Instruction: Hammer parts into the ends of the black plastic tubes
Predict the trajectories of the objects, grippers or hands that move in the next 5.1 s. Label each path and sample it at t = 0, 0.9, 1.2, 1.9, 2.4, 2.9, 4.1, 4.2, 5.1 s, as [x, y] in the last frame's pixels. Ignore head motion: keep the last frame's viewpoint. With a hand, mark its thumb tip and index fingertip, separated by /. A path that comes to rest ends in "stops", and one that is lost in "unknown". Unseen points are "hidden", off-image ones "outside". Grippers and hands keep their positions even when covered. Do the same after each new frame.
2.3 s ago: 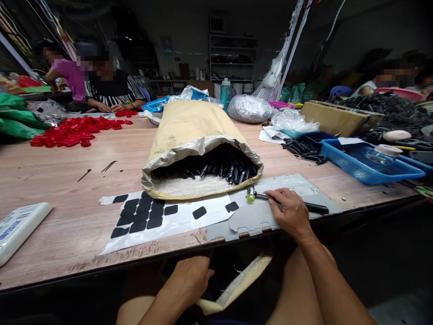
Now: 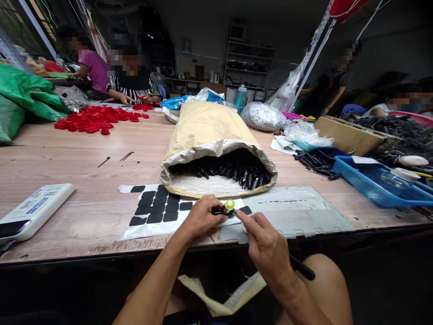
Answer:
small mallet with black handle: [265, 236] [284, 232] [276, 241] [299, 225] stops
left hand: [225, 216]/[226, 215] [228, 216]/[226, 212] [227, 217]/[227, 212] [227, 215]/[227, 211] [227, 216]/[228, 212] [226, 203]/[225, 214] [241, 284]/[241, 277] [238, 235]/[234, 242] [229, 212]/[225, 209]
right hand: [256, 227]/[238, 210] [270, 217]/[259, 203] [264, 226]/[250, 209] [281, 212]/[273, 203] [231, 218]/[234, 213] [268, 201]/[266, 195] [270, 204]/[269, 199] stops

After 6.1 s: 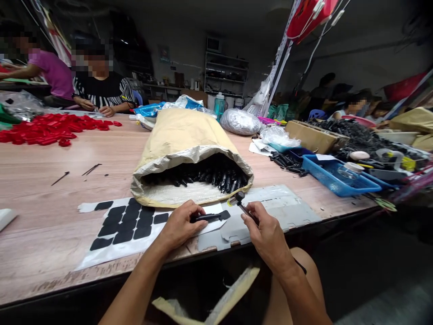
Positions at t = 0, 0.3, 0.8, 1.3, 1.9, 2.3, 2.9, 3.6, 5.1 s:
small mallet with black handle: [268, 231] [246, 235] [241, 231] [262, 228] [268, 221] stops
left hand: [205, 222]/[205, 218] [204, 223]/[205, 218] [204, 223]/[204, 220] [201, 223]/[205, 218] [203, 214]/[205, 216] [203, 211]/[203, 219] [199, 284]/[205, 285] [208, 191]/[207, 189] [200, 220]/[199, 215]
right hand: [246, 215]/[246, 214] [229, 223]/[221, 213] [226, 221]/[214, 208] [246, 214]/[237, 201] [253, 211]/[244, 203] stops

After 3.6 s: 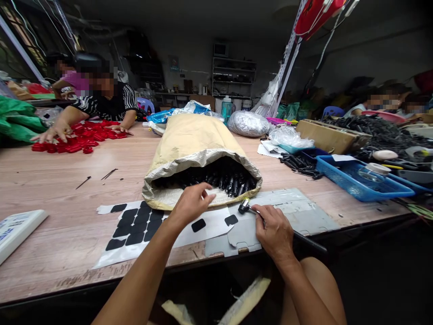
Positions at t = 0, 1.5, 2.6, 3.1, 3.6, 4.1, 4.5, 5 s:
small mallet with black handle: [279, 226] [279, 228] [253, 244] [278, 231] [282, 226] stops
left hand: [215, 195]/[214, 192] [208, 223]/[207, 219] [207, 227]/[208, 221] [206, 227]/[208, 221] [206, 218]/[208, 221] [201, 294]/[209, 290] [235, 299]/[237, 281] [219, 190]/[216, 189]
right hand: [261, 215]/[253, 207] [259, 215]/[253, 207] [235, 227]/[220, 214] [258, 214]/[249, 207] [260, 215]/[254, 208] stops

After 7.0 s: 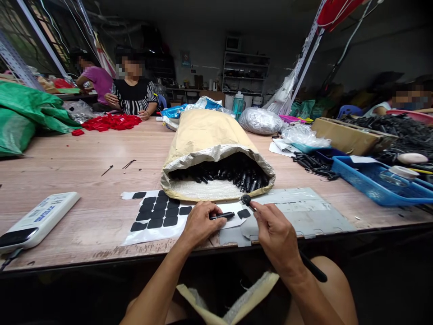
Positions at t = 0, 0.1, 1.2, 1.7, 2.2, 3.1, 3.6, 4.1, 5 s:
small mallet with black handle: [280, 234] [287, 231] [290, 222] [290, 221] [291, 222] [291, 222] [290, 221] [264, 233] [277, 230]
black plastic tube: [222, 216] [221, 213] [237, 291] hidden hidden hidden hidden hidden hidden
black plastic tube: hidden hidden hidden hidden [201, 177] [221, 209] stops
left hand: [224, 220]/[222, 218] [222, 210]/[220, 220] [237, 289]/[231, 291] [222, 272]/[224, 265] [199, 178]/[203, 176] [223, 214]/[223, 209] [223, 213]/[222, 210] [222, 216]/[223, 212] [223, 212]/[223, 211]
right hand: [259, 214]/[249, 203] [266, 212]/[256, 204] [268, 211]/[262, 205] [268, 212]/[262, 205] [268, 212]/[262, 206] [268, 212]/[263, 206] [269, 212]/[262, 206] [244, 215]/[234, 206] [257, 210]/[250, 201]

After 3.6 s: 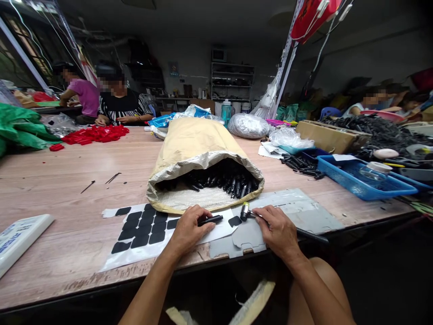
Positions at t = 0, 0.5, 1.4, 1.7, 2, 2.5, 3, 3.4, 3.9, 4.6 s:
small mallet with black handle: [281, 225] [254, 242] [268, 237] [278, 227] stops
black plastic tube: [210, 219] [212, 221] [211, 220] [208, 220] [211, 219] [211, 218] [211, 223] [220, 253] [223, 273] hidden
left hand: [213, 223]/[213, 220] [213, 226]/[214, 222] [214, 222]/[214, 221] [209, 208]/[208, 226] [208, 208]/[207, 229] [212, 212]/[206, 229] [211, 228]/[211, 221] [222, 258]/[219, 250] [228, 283]/[220, 270] [214, 317]/[220, 296]
right hand: [260, 217]/[254, 212] [234, 224]/[223, 215] [247, 217]/[240, 209] [256, 217]/[249, 212] stops

